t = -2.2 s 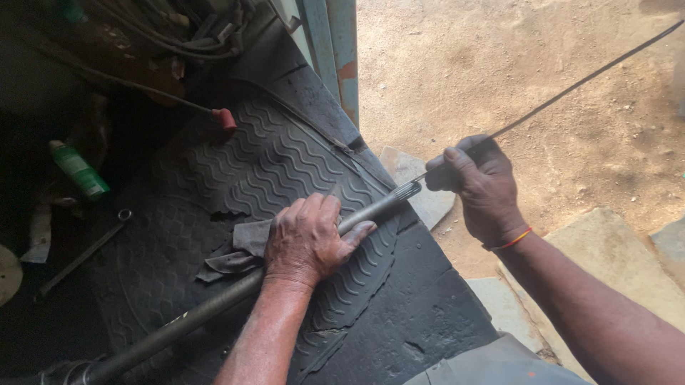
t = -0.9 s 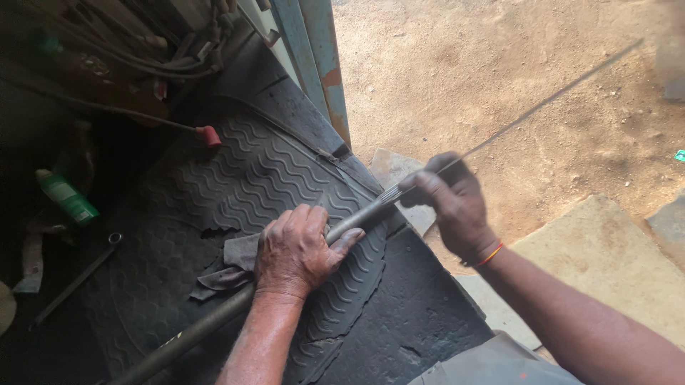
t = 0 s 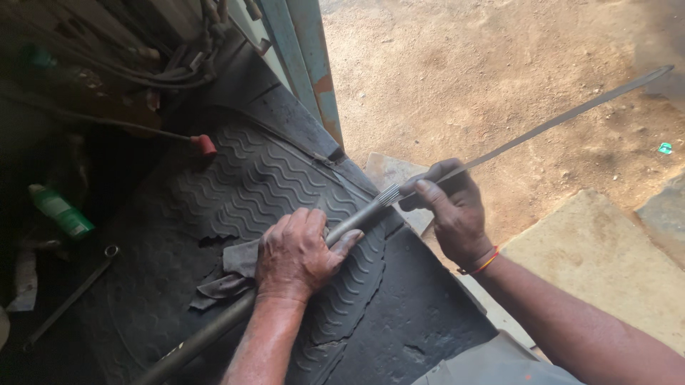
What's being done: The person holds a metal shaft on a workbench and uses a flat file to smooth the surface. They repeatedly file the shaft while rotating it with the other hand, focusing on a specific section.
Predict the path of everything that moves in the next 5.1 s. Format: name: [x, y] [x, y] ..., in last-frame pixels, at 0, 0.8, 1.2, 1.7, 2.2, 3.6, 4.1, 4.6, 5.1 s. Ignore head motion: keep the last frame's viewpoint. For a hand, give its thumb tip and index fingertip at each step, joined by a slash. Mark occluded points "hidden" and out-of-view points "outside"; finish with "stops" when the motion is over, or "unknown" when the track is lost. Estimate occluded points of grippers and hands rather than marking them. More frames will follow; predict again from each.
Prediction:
splined metal shaft: [238, 311] [236, 314] [236, 314] [237, 319] [236, 315] [246, 302] stops
long flat metal file blade: [529, 136] [534, 143] [537, 145] [515, 131] [486, 100] [492, 82] [538, 87] [505, 91] [508, 93]
left hand: [361, 235]/[320, 235] [356, 237]/[317, 235] [356, 234]/[316, 237] [344, 218]/[313, 230] [323, 215]/[306, 226] [327, 214]/[310, 224] stops
right hand: [420, 184]/[422, 181] [429, 176]/[428, 174] [432, 178]/[433, 173] [419, 186]/[419, 183] [406, 177]/[408, 172] [416, 150]/[419, 151] [459, 129]/[459, 130] [420, 160]/[421, 158] [417, 162]/[418, 161]

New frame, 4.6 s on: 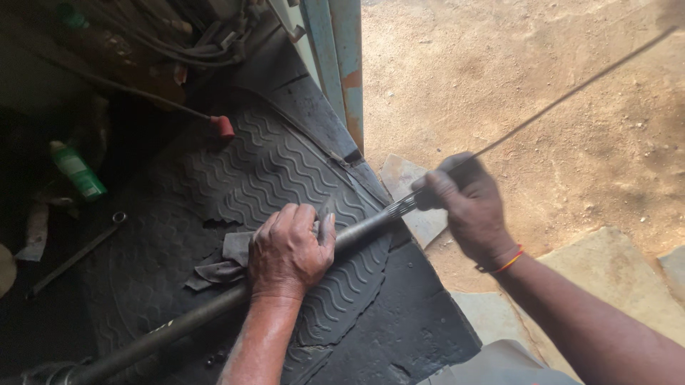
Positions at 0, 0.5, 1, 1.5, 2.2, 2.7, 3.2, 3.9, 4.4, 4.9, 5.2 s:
splined metal shaft: [234, 295] [234, 299] [235, 298] [234, 298] [232, 304] [237, 321] [237, 312] [237, 302] [237, 298] stops
long flat metal file blade: [536, 114] [540, 118] [546, 133] [513, 132] [521, 169] [505, 215] [573, 219] [537, 136] [525, 128] [488, 116] [479, 115]
grey cloth rag: [231, 257] [231, 257] [231, 257] [231, 257] [230, 256] [314, 252] [338, 243] [340, 263] stops
left hand: [330, 217]/[312, 224] [331, 219]/[311, 229] [331, 218]/[312, 226] [331, 219]/[311, 229] [296, 195]/[292, 210] [338, 230]/[381, 218] [330, 244]/[331, 239] [347, 258]/[323, 240] stops
right hand: [433, 175]/[435, 173] [430, 177]/[431, 176] [446, 172]/[447, 171] [419, 187]/[421, 185] [483, 174]/[471, 183] [438, 236]/[432, 234] [456, 267]/[450, 260] [425, 198]/[431, 192] [432, 184]/[437, 180] [422, 185]/[425, 182] [422, 180]/[426, 177]

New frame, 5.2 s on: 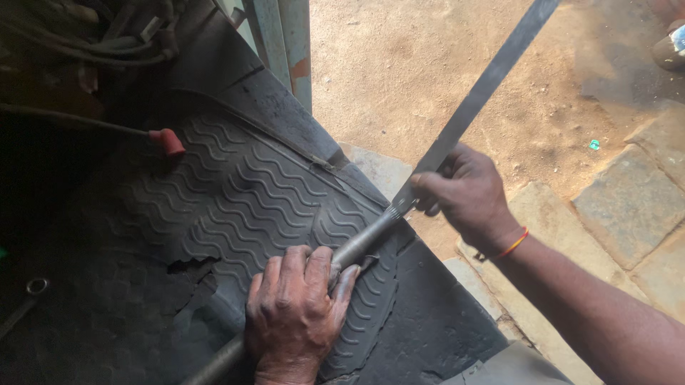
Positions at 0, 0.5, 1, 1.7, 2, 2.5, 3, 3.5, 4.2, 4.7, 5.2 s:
splined metal shaft: [236, 348] [231, 353] [238, 358] [245, 360] [246, 362] [249, 363] stops
long flat metal file blade: [475, 101] [540, 93] [531, 111] [518, 106] [510, 108] [521, 112] [544, 107] [554, 118] [530, 111] [543, 112] [545, 104]
grey cloth rag: [335, 273] [331, 266] [336, 279] [347, 280] stops
left hand: [354, 273]/[325, 254] [351, 279]/[318, 257] [350, 287]/[324, 274] [350, 283]/[328, 281] [348, 282]/[327, 282] [345, 281]/[324, 269] stops
right hand: [418, 175]/[421, 171] [440, 170]/[440, 164] [447, 164]/[452, 147] [426, 187]/[433, 163] [418, 194]/[427, 169] [420, 192]/[430, 168] [437, 178]/[446, 157] [454, 165]/[468, 144] [430, 186]/[439, 163] [439, 177]/[448, 157] [445, 167]/[453, 147]

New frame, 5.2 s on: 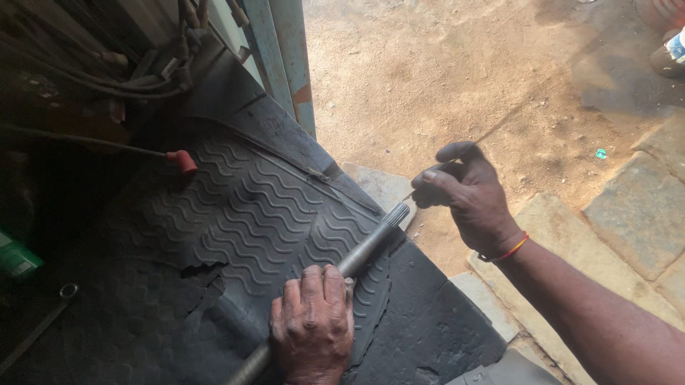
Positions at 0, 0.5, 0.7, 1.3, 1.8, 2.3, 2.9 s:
splined metal shaft: [260, 357] [259, 358] [260, 357] [257, 359] [272, 350] [309, 316] outside
long flat metal file blade: [511, 114] [478, 121] [505, 110] [488, 130] [439, 110] [423, 91] [414, 84]
grey cloth rag: [349, 284] [348, 286] [349, 286] [349, 286] [350, 291] [309, 323] [298, 310]
left hand: [347, 283]/[328, 268] [346, 281]/[325, 267] [346, 284]/[325, 268] [347, 284]/[328, 266] [343, 284]/[329, 271] [325, 313]/[295, 304] [323, 312]/[284, 306]
right hand: [429, 173]/[436, 156] [406, 194]/[413, 175] [420, 180]/[429, 164] [404, 204]/[412, 187] [387, 168]/[399, 154] [385, 167]/[395, 152] [377, 166]/[384, 150]

